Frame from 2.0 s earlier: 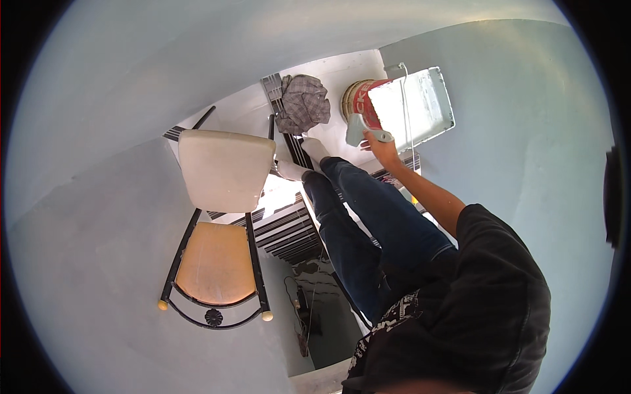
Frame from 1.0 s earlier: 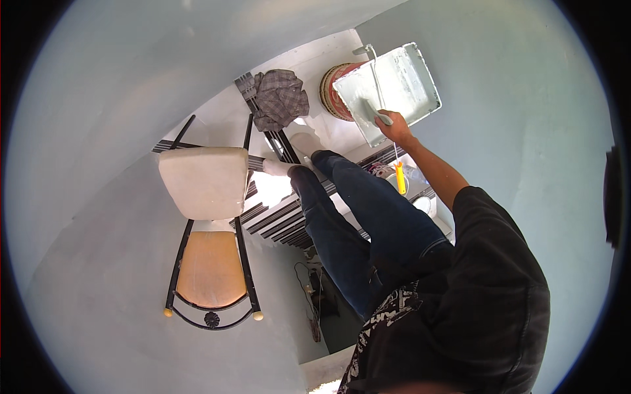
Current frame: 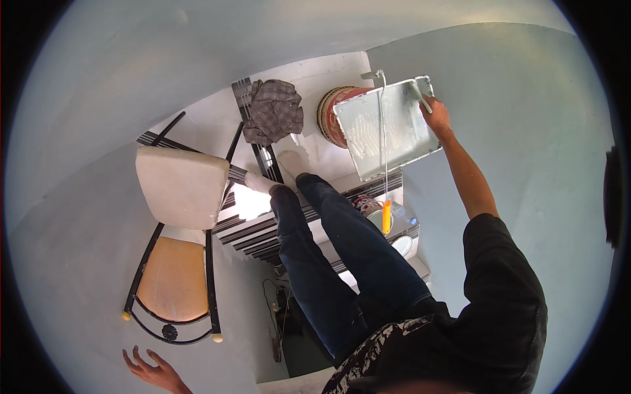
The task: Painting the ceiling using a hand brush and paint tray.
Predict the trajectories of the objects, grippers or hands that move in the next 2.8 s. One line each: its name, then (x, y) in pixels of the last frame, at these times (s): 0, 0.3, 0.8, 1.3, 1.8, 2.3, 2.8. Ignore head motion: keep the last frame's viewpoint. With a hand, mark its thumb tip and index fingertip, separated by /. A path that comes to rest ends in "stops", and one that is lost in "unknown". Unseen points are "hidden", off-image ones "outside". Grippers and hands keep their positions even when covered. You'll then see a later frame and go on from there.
wide white paintbrush: (421, 97) (416, 100) (419, 101) (431, 114) (273, 119) (262, 159) (230, 106)
left hand: (145, 353)/(132, 348) (157, 354)/(146, 349) (165, 364)/(154, 360) outside outside (143, 373)/(149, 369) (178, 382)/(176, 370)
right hand: (421, 104)/(422, 96) (417, 107)/(416, 100) (422, 105)/(422, 99) (435, 116)/(431, 109) (284, 123)/(276, 109) (266, 164)/(263, 148) (233, 106)/(236, 99)

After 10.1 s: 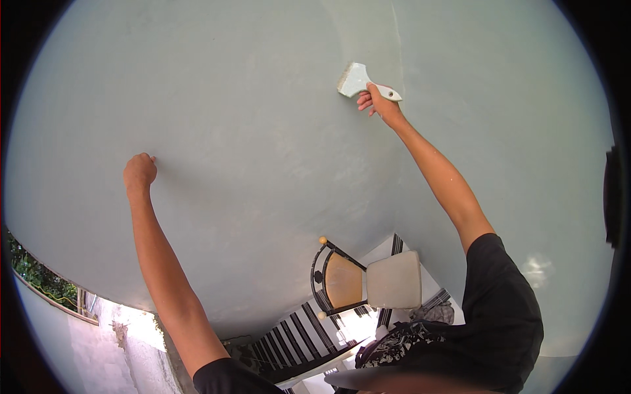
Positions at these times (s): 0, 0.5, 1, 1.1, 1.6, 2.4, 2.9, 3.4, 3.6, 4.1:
wide white paintbrush: (364, 84) (397, 45) (305, 80) (290, 86) (360, 38) (359, 125) (332, 24) (325, 45) (336, 76) (403, 133)
right hand: (368, 85)/(362, 95) (395, 48)/(397, 46) (309, 98)/(310, 90) (294, 92)/(291, 90) (362, 41)/(359, 35) (365, 129)/(360, 117) (345, 24)/(340, 21) (334, 57)/(325, 42) (344, 90)/(336, 74) (421, 128)/(406, 133)

